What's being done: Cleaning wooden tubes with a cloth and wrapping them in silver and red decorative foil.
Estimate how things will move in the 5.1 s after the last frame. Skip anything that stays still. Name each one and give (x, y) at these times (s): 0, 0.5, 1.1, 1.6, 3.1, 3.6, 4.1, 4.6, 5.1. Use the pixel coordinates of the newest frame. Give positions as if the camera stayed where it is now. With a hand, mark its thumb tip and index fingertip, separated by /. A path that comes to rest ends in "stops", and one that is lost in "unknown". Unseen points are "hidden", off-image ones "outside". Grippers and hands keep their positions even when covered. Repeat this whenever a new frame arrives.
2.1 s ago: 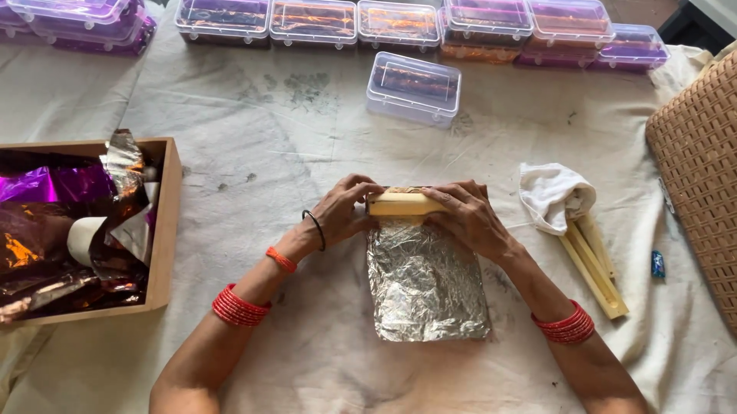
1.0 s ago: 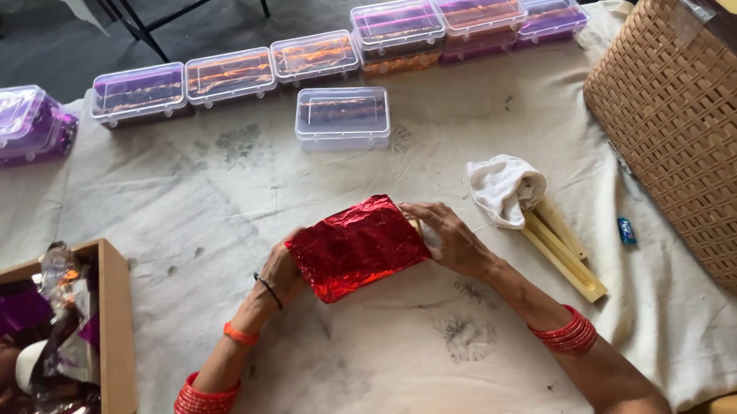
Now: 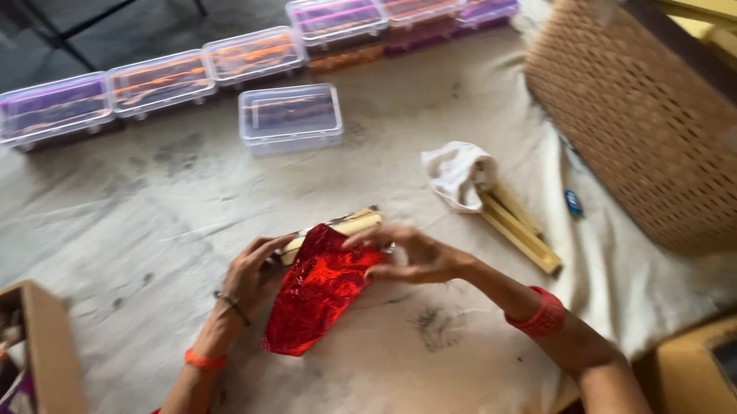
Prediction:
red and silver foil sheet: (319, 287) (345, 321) (345, 321) (345, 321) (345, 321) (345, 321) (345, 321) (342, 245) (317, 244)
wooden tube: (521, 236) (521, 236) (497, 245) (476, 267) (307, 215) (329, 230) (375, 183) (400, 176) (412, 174)
left hand: (288, 265)/(295, 238) (287, 263)/(288, 231) (288, 265)/(288, 231) (291, 257)/(287, 233) (271, 240)/(274, 224) (288, 251)/(281, 226) (314, 275)/(290, 223) (307, 264)/(297, 236) (293, 270)/(289, 248)
right hand: (372, 277)/(349, 250) (426, 255)/(411, 246) (507, 266)/(509, 241) (483, 296)/(492, 272) (359, 217)/(350, 187) (362, 242)/(339, 207) (397, 207)/(393, 177) (416, 194)/(421, 166) (401, 207)/(407, 174)

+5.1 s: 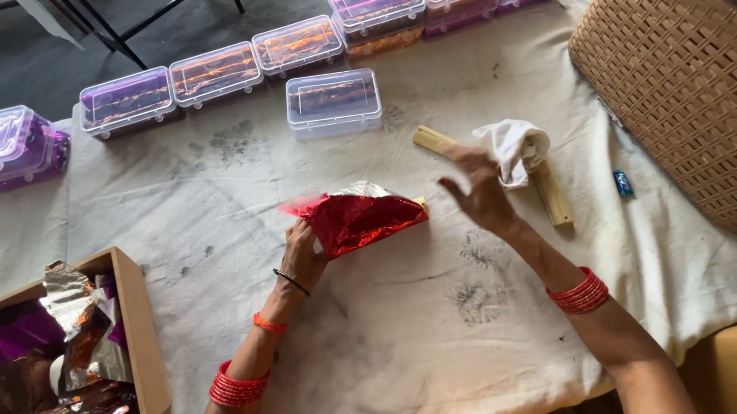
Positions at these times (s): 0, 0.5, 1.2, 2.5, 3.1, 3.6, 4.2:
red and silver foil sheet: (359, 220) (341, 222) (379, 295) (379, 278) (383, 285) (387, 291) (383, 285)
wooden tube: hidden hidden (380, 223) (370, 224) (371, 228) (366, 230) (365, 232)
left hand: (336, 246)/(332, 225) (336, 236)/(336, 217) (348, 243)/(340, 219) (347, 250)/(341, 220) (326, 207)/(315, 199) (369, 210)/(363, 204) (366, 199)/(360, 194)
right hand: (440, 186)/(445, 153) (407, 240)/(403, 229) (440, 288)/(416, 283) (391, 236)/(370, 214) (389, 235)/(372, 217) (391, 232)/(369, 218) (391, 233)/(365, 217)

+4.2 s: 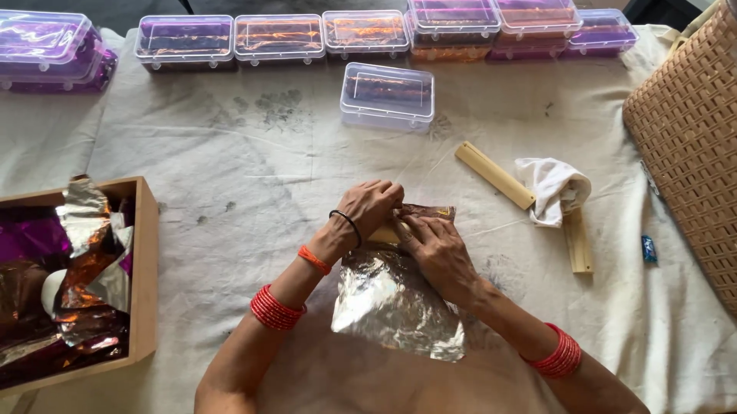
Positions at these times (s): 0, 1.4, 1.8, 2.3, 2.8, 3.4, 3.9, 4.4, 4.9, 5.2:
red and silver foil sheet: (397, 290) (391, 289) (390, 288) (388, 285) (388, 287) (385, 297) (392, 293) (398, 285) stops
left hand: (396, 201)/(392, 195) (388, 198)/(381, 193) (387, 195)/(381, 193) (386, 194)/(380, 193) (387, 197)/(379, 195) (379, 242)/(381, 223) (380, 242)/(379, 229) (376, 239)/(381, 219) (377, 241)/(379, 229) (383, 213)/(369, 220)
right hand: (415, 241)/(395, 219) (414, 245)/(402, 218) (414, 244)/(402, 222) (411, 240)/(395, 223) (409, 245)/(387, 233) (406, 249)/(389, 235) (406, 246)/(416, 208) (422, 233)/(420, 227) (416, 238)/(411, 225) (416, 236)/(410, 226)

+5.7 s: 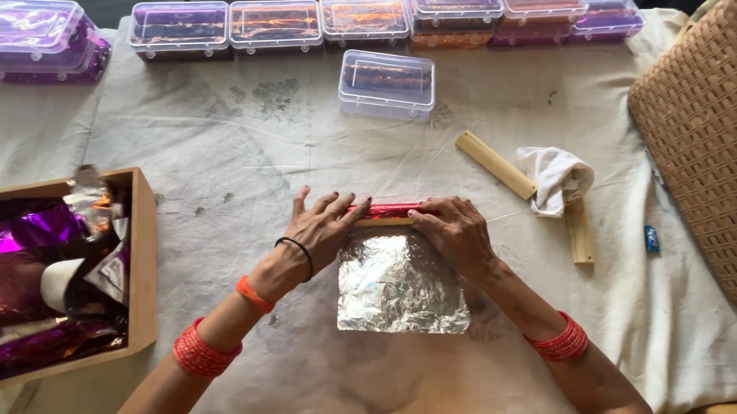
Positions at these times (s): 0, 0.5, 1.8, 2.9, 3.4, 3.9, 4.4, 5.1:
red and silver foil sheet: (402, 271) (396, 273) (403, 247) (389, 261) (391, 265) (393, 260) (393, 257) (391, 252)
left hand: (351, 232)/(367, 199) (391, 219)/(381, 208) (391, 221)/(377, 208) (386, 224)/(387, 206) (383, 231)/(384, 210) (390, 233)/(384, 214) (390, 233)/(382, 216) (388, 227)/(384, 207)
right hand: (417, 227)/(411, 216) (416, 227)/(410, 216) (416, 223)/(413, 197) (414, 230)/(416, 213) (407, 238)/(405, 204) (409, 238)/(406, 216) stops

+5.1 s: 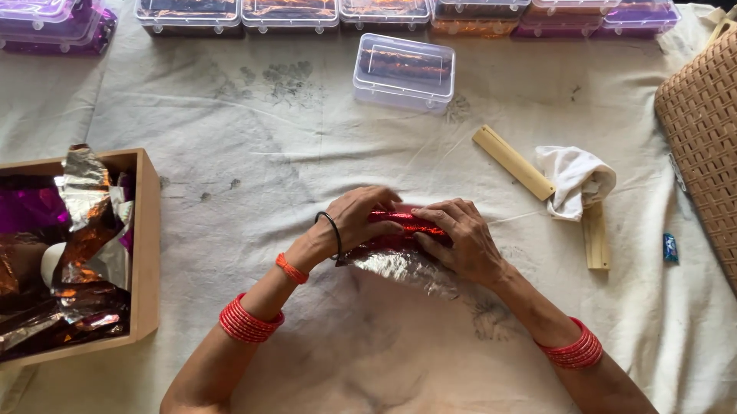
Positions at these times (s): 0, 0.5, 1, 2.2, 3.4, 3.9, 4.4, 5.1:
red and silver foil sheet: (401, 250) (402, 253) (400, 251) (390, 262) (409, 229) (403, 224) (400, 206) (407, 203)
left hand: (399, 225)/(397, 203) (402, 240)/(393, 219) (400, 240)/(392, 224) (393, 271)/(393, 246) (399, 247)/(393, 212) (390, 244)/(390, 216) (399, 224)/(392, 192) (392, 206)/(394, 191)
right hand: (418, 238)/(416, 211) (419, 241)/(415, 217) (414, 246)/(413, 221) (409, 272)/(413, 247) (414, 244)/(416, 217) (412, 244)/(414, 218) (418, 227)/(427, 207) (414, 230)/(428, 214)

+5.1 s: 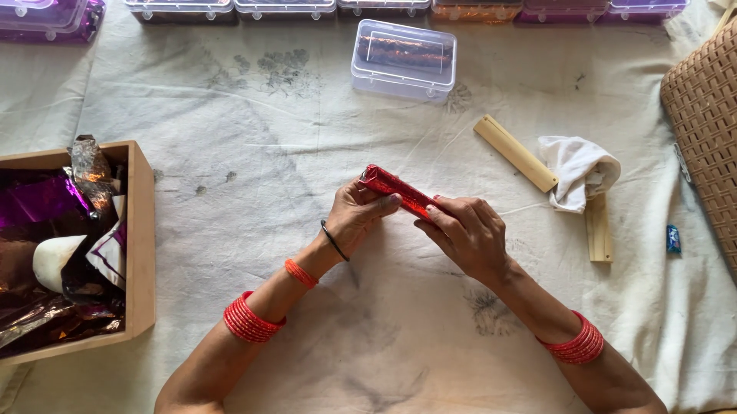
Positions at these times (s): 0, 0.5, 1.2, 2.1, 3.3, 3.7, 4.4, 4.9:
red and silver foil sheet: (409, 195) (405, 205) (411, 206) (413, 211) (408, 237) (407, 230) (412, 232) (409, 245)
clear plastic lidded box: (403, 60) (403, 60) (403, 60) (403, 69) (386, 142) (381, 151) (387, 132) (400, 153)
left hand: (393, 198)/(395, 183) (388, 191)/(387, 178) (389, 192)/(388, 182) (392, 195)/(391, 185) (391, 210)/(396, 196) (388, 202)/(397, 187) (393, 203)/(393, 169) (397, 215)/(405, 190)
right hand: (416, 224)/(430, 207) (430, 222)/(429, 209) (439, 180)/(438, 168) (398, 95)/(399, 86) (419, 182)/(419, 166) (418, 186)/(415, 179) (408, 176)/(402, 168) (447, 149)/(449, 144)

